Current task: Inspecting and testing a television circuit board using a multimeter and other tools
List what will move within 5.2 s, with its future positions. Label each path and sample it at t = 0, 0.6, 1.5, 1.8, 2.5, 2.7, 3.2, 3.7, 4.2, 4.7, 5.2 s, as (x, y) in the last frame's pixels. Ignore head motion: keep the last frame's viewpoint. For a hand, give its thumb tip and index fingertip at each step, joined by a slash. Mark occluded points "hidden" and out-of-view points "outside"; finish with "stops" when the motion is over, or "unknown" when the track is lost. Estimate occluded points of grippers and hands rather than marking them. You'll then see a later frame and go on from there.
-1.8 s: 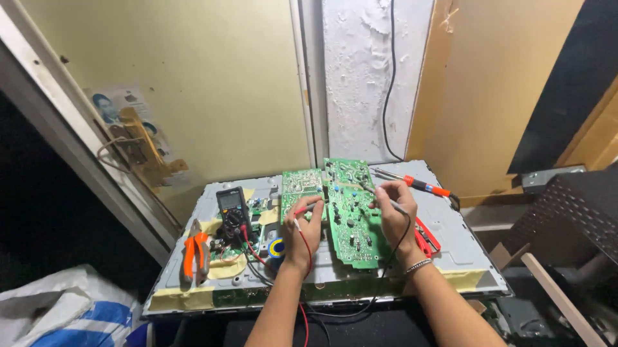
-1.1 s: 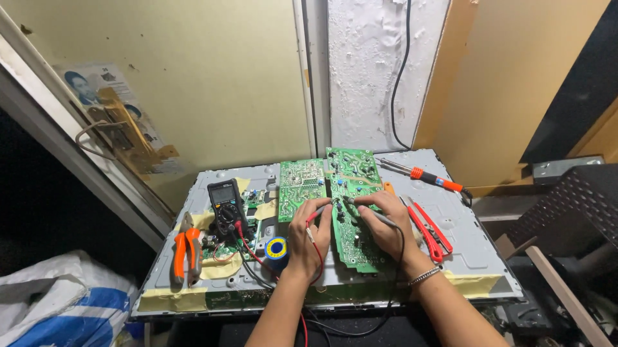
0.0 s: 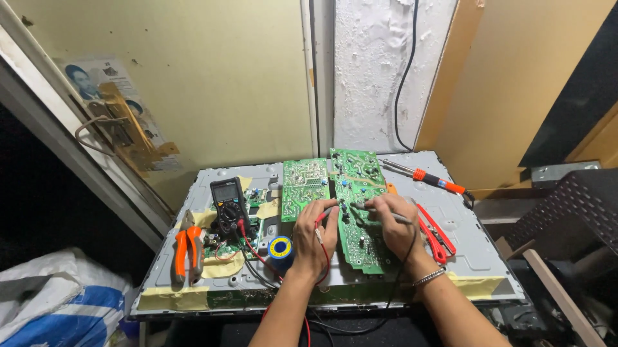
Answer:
right hand: (373, 199)/(363, 203) (385, 195)/(369, 205) (387, 195)/(371, 207) (389, 195)/(372, 208) (391, 194)/(374, 207) (390, 192)/(373, 207) (392, 195)/(373, 211) (368, 209)/(375, 218) (372, 204)/(369, 217) stops

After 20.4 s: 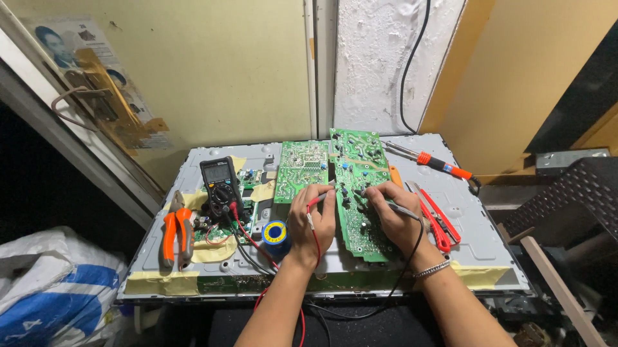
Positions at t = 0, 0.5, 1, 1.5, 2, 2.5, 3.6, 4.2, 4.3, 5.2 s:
grey multimeter probe with black lead: (397, 206) (397, 207) (397, 207) (397, 207) (396, 207) (397, 206) (396, 198) (393, 195) (386, 196) (395, 200)
right hand: (370, 187)/(368, 199) (370, 188)/(368, 199) (370, 188)/(368, 199) (370, 187)/(368, 200) (370, 188)/(368, 199) (370, 188)/(368, 199) (376, 185)/(382, 176) (376, 183)/(368, 175) (369, 186)/(362, 178) (379, 187)/(369, 188)

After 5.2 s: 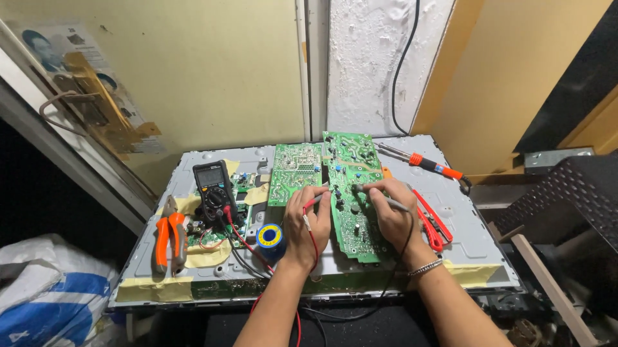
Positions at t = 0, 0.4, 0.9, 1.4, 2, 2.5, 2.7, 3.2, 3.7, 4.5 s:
grey multimeter probe with black lead: (389, 200) (397, 200) (395, 198) (392, 197) (399, 201) (402, 196) (399, 197) stops
right hand: (373, 188)/(363, 189) (383, 185)/(370, 189) (385, 179)/(372, 189) (379, 180)/(370, 188) (390, 180)/(376, 192) (397, 179)/(381, 190) (393, 178)/(379, 191) (388, 180)/(376, 191) stops

